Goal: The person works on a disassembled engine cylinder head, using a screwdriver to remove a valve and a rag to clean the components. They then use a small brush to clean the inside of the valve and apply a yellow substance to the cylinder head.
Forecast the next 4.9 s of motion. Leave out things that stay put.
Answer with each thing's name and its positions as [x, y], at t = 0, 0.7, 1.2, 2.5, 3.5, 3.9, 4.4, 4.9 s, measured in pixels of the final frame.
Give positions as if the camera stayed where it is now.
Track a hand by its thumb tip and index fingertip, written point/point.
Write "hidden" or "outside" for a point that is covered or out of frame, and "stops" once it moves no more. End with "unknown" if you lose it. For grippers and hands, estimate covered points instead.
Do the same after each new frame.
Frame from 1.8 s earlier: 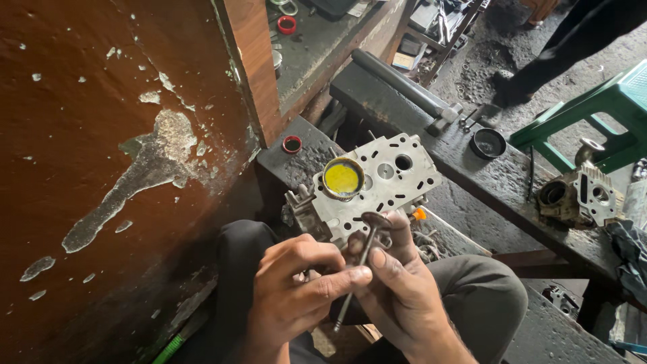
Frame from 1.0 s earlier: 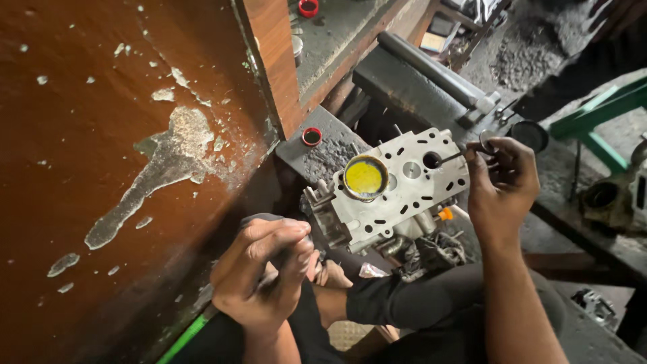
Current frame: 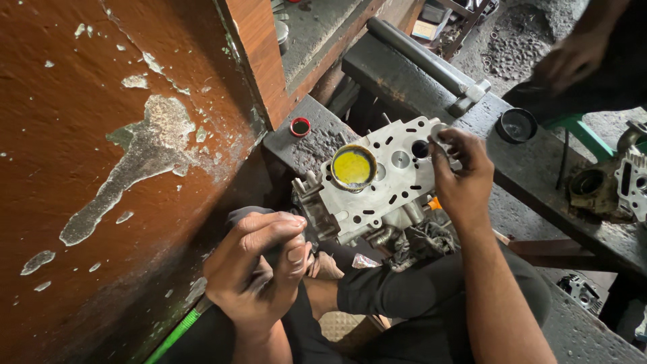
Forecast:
steel engine valve: [438, 134] [432, 133] [434, 134] [422, 150] stops
dirty grey rag: [427, 243] [427, 243] [427, 243] [427, 243] [461, 243] [401, 278] [386, 265] [367, 273]
left hand: [302, 235]/[291, 222] [308, 237]/[298, 222] [313, 235]/[305, 222] [366, 245]/[355, 233] [412, 276]/[413, 275] [368, 253]/[370, 252] [346, 244]/[344, 251] [322, 237]/[322, 250]
right hand: [432, 148]/[443, 133] [429, 150]/[439, 133] [433, 145]/[441, 137] [420, 164]/[438, 135] [457, 202]/[452, 194] [410, 294]/[394, 251] [417, 265]/[410, 242] [392, 243]/[381, 250]

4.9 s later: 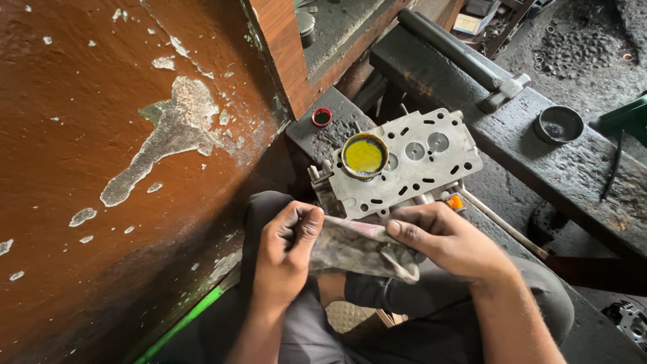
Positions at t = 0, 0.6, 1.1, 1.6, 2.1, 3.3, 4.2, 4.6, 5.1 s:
dirty grey rag: [359, 251] [339, 252] [350, 245] [420, 235] [423, 224] [431, 217] [426, 222] [431, 232] [535, 234]
left hand: [319, 214]/[320, 227] [316, 210]/[318, 233] [321, 212]/[315, 217] [433, 288]/[422, 279] [417, 274]/[409, 270] [415, 274]/[409, 270] [417, 270]/[414, 265] [419, 268]/[412, 261] [418, 263]/[414, 247]
right hand: [390, 227]/[381, 234] [363, 251]/[349, 219] [378, 265]/[379, 272] [439, 172]/[439, 151] [434, 148]/[434, 138] [465, 146]/[463, 144] [444, 177]/[428, 146] [455, 183]/[437, 152] outside

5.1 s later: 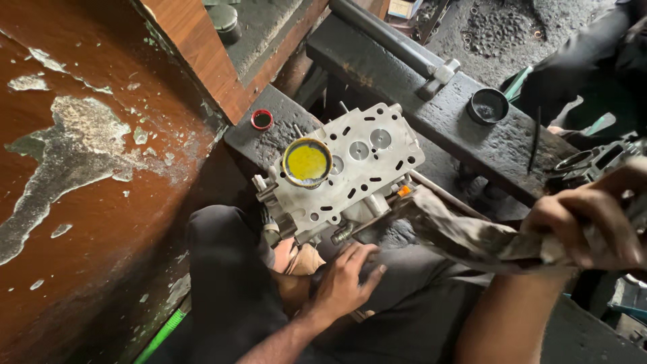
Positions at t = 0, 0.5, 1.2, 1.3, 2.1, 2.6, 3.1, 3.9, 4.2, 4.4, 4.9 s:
dirty grey rag: [485, 241] [484, 195] [466, 196] [466, 199] [400, 254] [382, 269] [366, 284] [353, 273] [350, 272] [344, 275] [349, 265]
lapping stick with orange suction cup: [398, 194] [398, 194] [395, 198] [389, 207] [366, 297] [331, 310] [313, 318] [315, 313] [313, 319] [315, 328] [315, 311]
left hand: [382, 269]/[376, 251] [355, 243]/[341, 235] [344, 240]/[339, 229] [341, 241]/[340, 235] [323, 290]/[327, 287] [326, 302]/[308, 287] [314, 306]/[315, 284] [321, 297]/[311, 282] [321, 303]/[310, 288] [312, 300]/[310, 294] [330, 302]/[315, 276]
right hand: outside [574, 148]/[558, 147] [520, 164]/[509, 130] [528, 160]/[523, 134] [432, 282]/[399, 266] [381, 284]/[377, 278] [358, 293]/[350, 285] [344, 290]/[335, 278] [345, 295]/[335, 284] [342, 304]/[338, 294] [341, 279]/[349, 278]

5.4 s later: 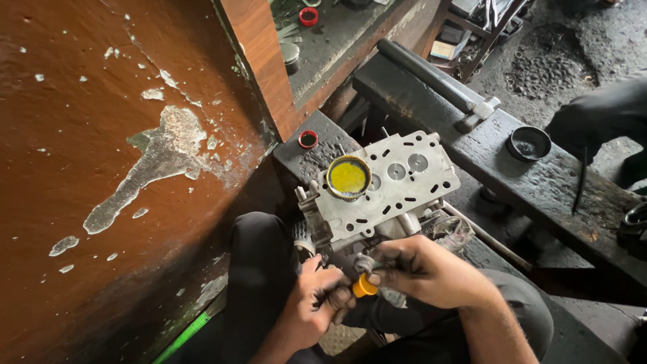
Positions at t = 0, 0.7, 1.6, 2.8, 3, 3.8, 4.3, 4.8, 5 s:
dirty grey rag: [379, 275] [404, 260] stops
lapping stick with orange suction cup: [350, 294] [353, 311] [433, 151] [428, 145] [430, 146] [432, 142] stops
left hand: [355, 293]/[348, 306] [342, 301]/[355, 285] [389, 350]/[393, 347] [391, 347]/[395, 354] [394, 347]/[395, 353] [390, 343]/[391, 351] [391, 344]/[389, 344] [345, 225]/[304, 174] [306, 223]/[269, 188]
right hand: [377, 282]/[374, 280] [443, 255]/[431, 219] [484, 89]/[482, 118] [469, 80]/[464, 107] [477, 81]/[468, 107] [476, 70]/[468, 99] [472, 67]/[476, 100] [386, 160]/[408, 128] [339, 216]/[367, 148]

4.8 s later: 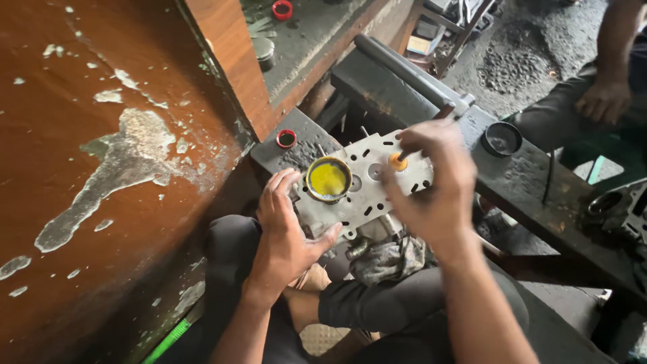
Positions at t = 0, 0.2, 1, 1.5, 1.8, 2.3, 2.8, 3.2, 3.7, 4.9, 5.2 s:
round tin of yellow paste: [329, 179] [337, 179] [546, 153] [503, 169] stops
red bottle cap of dark oil: [286, 139] [286, 139] [286, 139] [286, 139] [286, 139] [297, 141] [298, 142] [365, 198] [516, 158] [529, 185] [536, 187]
left hand: [338, 225]/[296, 173] [298, 223]/[259, 187] [214, 199]/[210, 188] [215, 202]/[211, 190] [265, 186]/[254, 174] [304, 149]/[287, 124] [307, 153]/[278, 109] [373, 208]/[348, 145] [330, 180]/[280, 135] [256, 210]/[235, 201] [256, 210]/[235, 202]
right hand: [380, 159]/[401, 127] [332, 216]/[360, 146] [527, 153]/[589, 149] [487, 170]/[554, 166] [527, 148]/[570, 137] [519, 143]/[554, 129] [457, 175]/[475, 158] [353, 235]/[395, 175] [480, 164]/[547, 140] [523, 191]/[563, 186] [495, 166]/[503, 161]

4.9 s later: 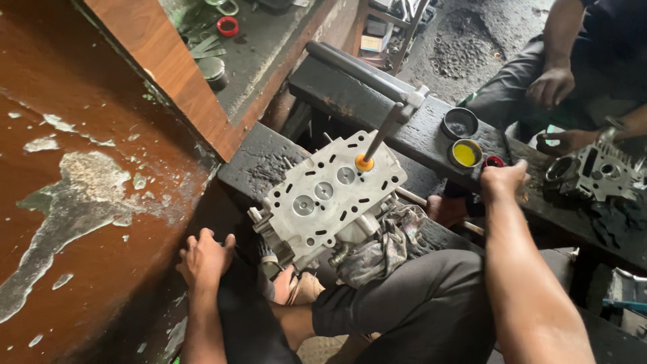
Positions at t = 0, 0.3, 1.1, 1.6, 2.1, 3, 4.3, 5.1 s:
right hand: [489, 168]/[525, 157] [458, 149]/[466, 144] [455, 156]/[469, 153] [452, 151]/[460, 150] [374, 258]/[355, 212] [339, 287]/[346, 220] [346, 282]/[361, 221] [349, 273]/[352, 219]

